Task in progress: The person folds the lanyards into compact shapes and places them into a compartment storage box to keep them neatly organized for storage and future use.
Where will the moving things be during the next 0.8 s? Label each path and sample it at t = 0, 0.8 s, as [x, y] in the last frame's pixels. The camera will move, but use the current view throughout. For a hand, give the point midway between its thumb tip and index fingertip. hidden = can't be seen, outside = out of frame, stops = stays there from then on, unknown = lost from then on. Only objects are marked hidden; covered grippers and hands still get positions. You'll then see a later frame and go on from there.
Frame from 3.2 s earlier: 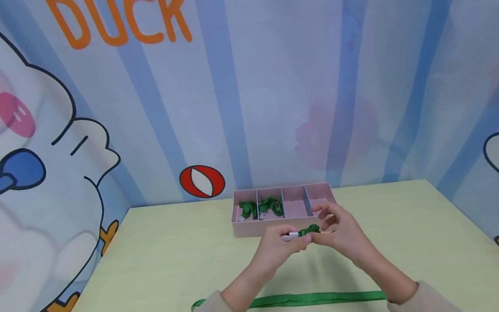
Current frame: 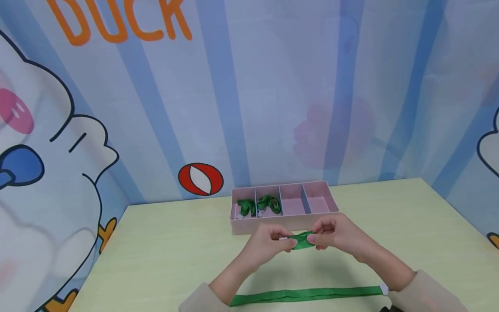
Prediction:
green lanyard with white tag: [301, 240] [299, 230]
right hand: [304, 231] [321, 206]

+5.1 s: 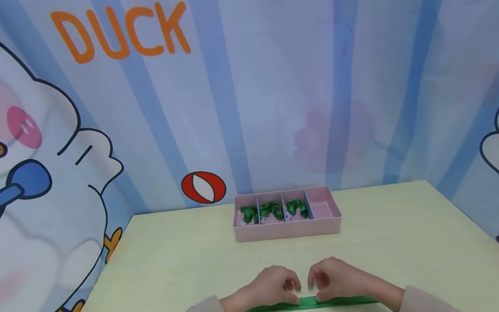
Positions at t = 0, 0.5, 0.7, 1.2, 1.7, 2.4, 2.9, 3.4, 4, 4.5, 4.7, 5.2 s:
green lanyard with white tag: [306, 302] [307, 306] [309, 305] [313, 300] [313, 297] [309, 287] [305, 277] [305, 260] [306, 250] [303, 244] stops
left hand: [296, 284] [302, 293] [304, 294] [310, 293] [306, 291] [289, 283] [272, 276] [250, 264] [227, 254] [221, 242] [220, 239] [217, 236]
right hand: [307, 280] [311, 292] [310, 291] [308, 288] [312, 285] [341, 277] [356, 264] [370, 245] [382, 235] stops

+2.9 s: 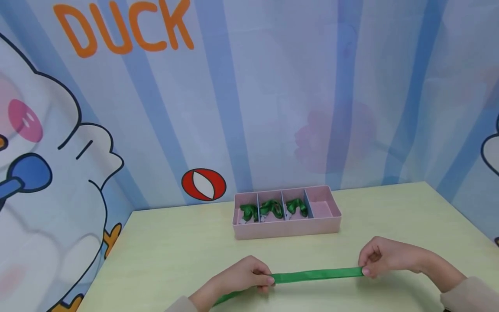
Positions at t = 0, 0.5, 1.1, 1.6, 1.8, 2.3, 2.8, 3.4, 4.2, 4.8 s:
green lanyard with white tag: [304, 276] [305, 258] [305, 248] [303, 243] [303, 242] [301, 241] [300, 236] [300, 233] [297, 249] [295, 260]
left hand: [271, 274] [249, 262] [226, 252] [220, 240] [219, 237] [217, 234] [214, 232] [217, 226] [232, 217] [257, 212]
right hand: [355, 263] [369, 245] [381, 235] [381, 233] [381, 233] [379, 232] [379, 226] [376, 214] [357, 208] [324, 209]

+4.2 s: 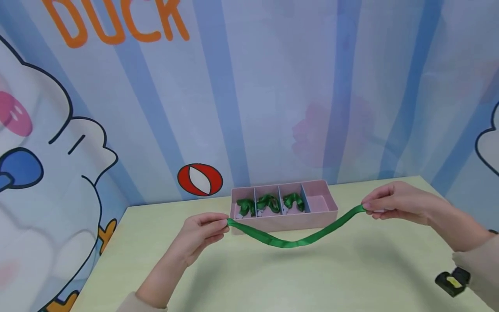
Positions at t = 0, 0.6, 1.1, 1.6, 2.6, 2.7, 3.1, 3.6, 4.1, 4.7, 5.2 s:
green lanyard with white tag: [295, 244] [292, 255] [293, 261] [296, 252] [298, 251] [301, 251] [290, 254] [286, 245] [298, 234] [300, 227] [303, 225]
left hand: [229, 213] [254, 208] [274, 209] [289, 212] [292, 213] [292, 211] [301, 226] [292, 238] [273, 244] [266, 225] [263, 220]
right hand: [354, 203] [321, 204] [302, 208] [292, 213] [290, 216] [291, 216] [295, 215] [314, 213] [334, 205] [341, 205] [343, 205]

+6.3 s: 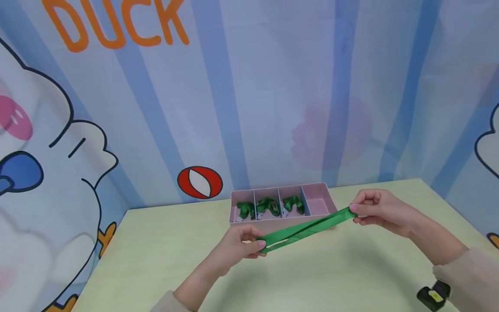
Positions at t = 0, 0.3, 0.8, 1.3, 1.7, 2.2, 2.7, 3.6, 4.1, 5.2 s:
green lanyard with white tag: [306, 230] [304, 229] [301, 230] [297, 226] [298, 229] [300, 231] [304, 230] [305, 238] [305, 246] [308, 234]
left hand: [264, 235] [263, 232] [259, 228] [252, 216] [256, 212] [270, 209] [293, 212] [307, 222] [309, 222] [302, 227]
right hand: [344, 205] [343, 206] [340, 212] [336, 211] [330, 210] [323, 209] [312, 212] [304, 218] [306, 220] [316, 219]

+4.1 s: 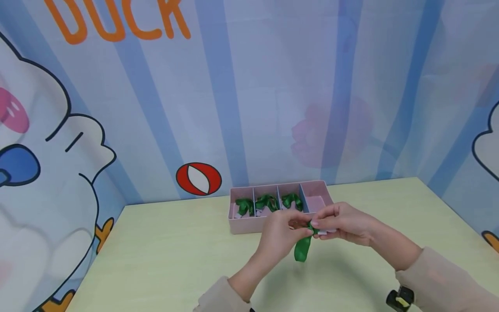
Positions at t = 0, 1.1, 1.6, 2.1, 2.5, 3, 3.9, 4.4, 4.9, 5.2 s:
green lanyard with white tag: [304, 243] [307, 231] [308, 233] [309, 230] [308, 225] [305, 223] [301, 225] [305, 224] [308, 227] [310, 227]
left hand: [308, 219] [301, 224] [295, 236] [290, 232] [288, 221] [283, 216] [286, 215] [298, 213] [304, 214] [304, 215]
right hand: [306, 217] [316, 216] [319, 218] [322, 217] [323, 215] [320, 213] [311, 215] [307, 214] stops

